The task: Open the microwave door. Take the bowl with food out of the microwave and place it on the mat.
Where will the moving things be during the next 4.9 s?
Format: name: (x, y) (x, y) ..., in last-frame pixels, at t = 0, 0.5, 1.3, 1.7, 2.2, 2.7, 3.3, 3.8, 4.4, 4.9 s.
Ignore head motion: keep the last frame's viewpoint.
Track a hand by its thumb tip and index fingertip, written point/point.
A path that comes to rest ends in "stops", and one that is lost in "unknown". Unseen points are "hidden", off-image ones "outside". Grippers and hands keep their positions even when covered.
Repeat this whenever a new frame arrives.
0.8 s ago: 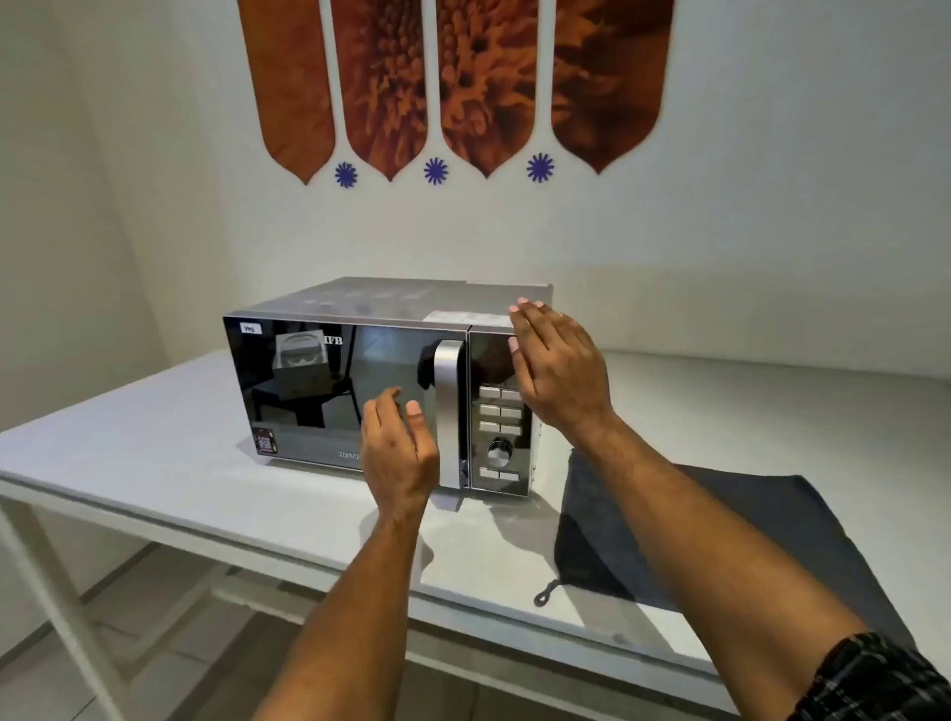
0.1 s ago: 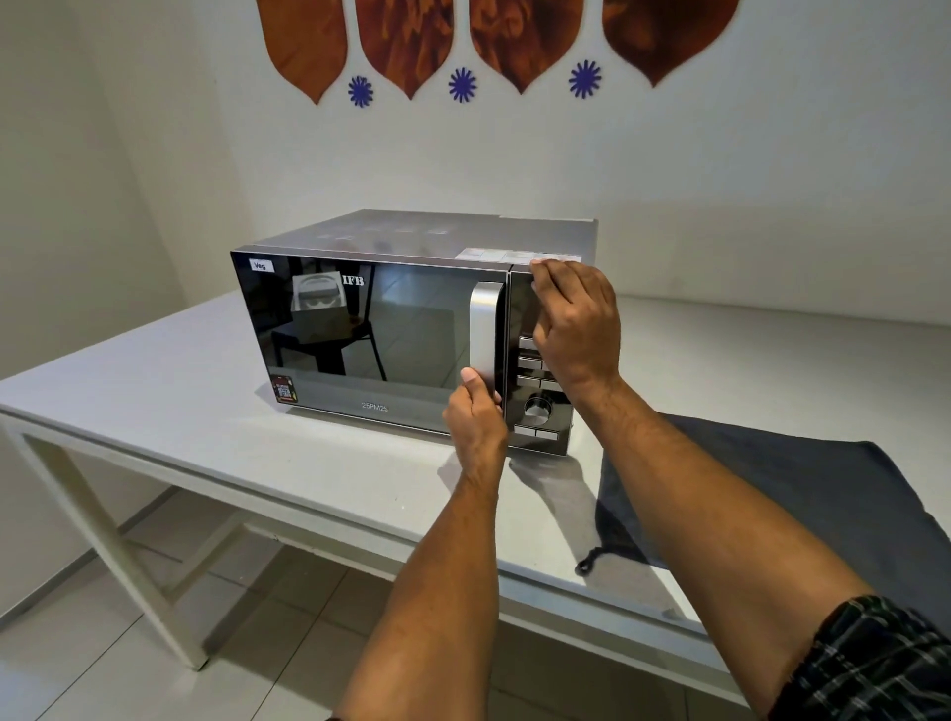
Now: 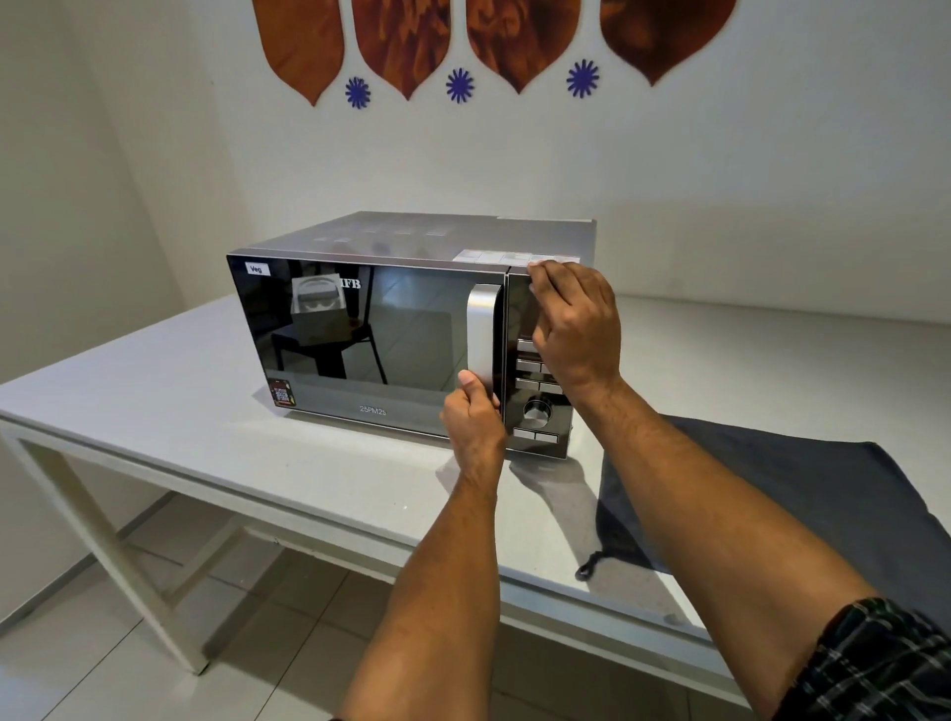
black microwave door with silver handle: (374, 348) (356, 365) (308, 404) (262, 432) (186, 415) (142, 397) (122, 413) stops
glass bowl with orange food: hidden hidden (417, 340) (417, 340) (417, 340) (417, 340) (417, 340) (417, 340) (414, 339) (399, 357)
left hand: (460, 371)/(500, 403) (419, 397)/(467, 438) (334, 288)/(324, 310) (265, 301)/(251, 317) (174, 306)/(167, 312) (89, 327)/(82, 343) (235, 318)/(235, 323) (369, 326)/(381, 342) (386, 318)/(402, 321) (352, 331)/(370, 343)
right hand: (555, 308)/(545, 264) (523, 392)/(519, 386) (394, 492)/(380, 508) (326, 513)/(314, 520) (222, 524)/(203, 530) (149, 511)/(142, 516) (295, 388)/(284, 407) (456, 313)/(464, 321) (442, 316)/(428, 329) (426, 334)/(410, 344)

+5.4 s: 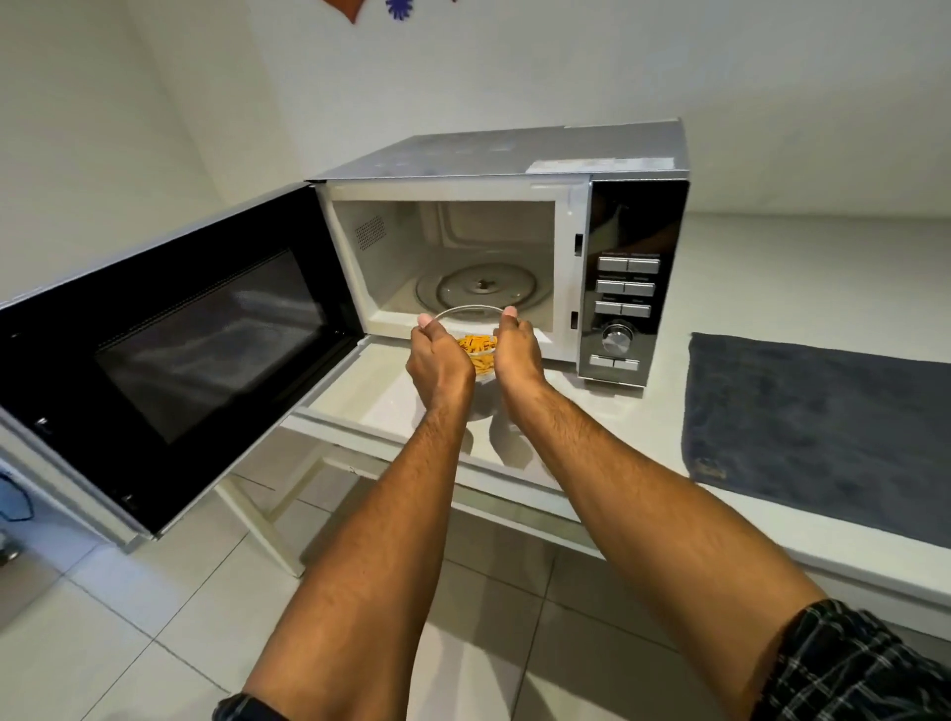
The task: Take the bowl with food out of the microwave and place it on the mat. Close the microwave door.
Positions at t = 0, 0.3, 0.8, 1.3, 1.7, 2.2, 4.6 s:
black microwave door with silver handle: (201, 345) (201, 345) (201, 345) (201, 345) (201, 345) (201, 345) (393, 344)
glass bowl with orange food: (475, 345) (525, 379) (675, 406) (850, 400) (887, 399) stops
left hand: (417, 318)/(436, 326) (468, 356)/(484, 359) (620, 369)/(631, 375) (802, 355)/(797, 372) (843, 352)/(828, 368) (779, 327)/(768, 360) (394, 194)/(380, 211)
right hand: (513, 311)/(503, 326) (579, 341)/(544, 361) (745, 370)/(693, 389) (945, 367)/(875, 384) outside/(900, 387) (822, 342)/(793, 372) (504, 233)/(500, 227)

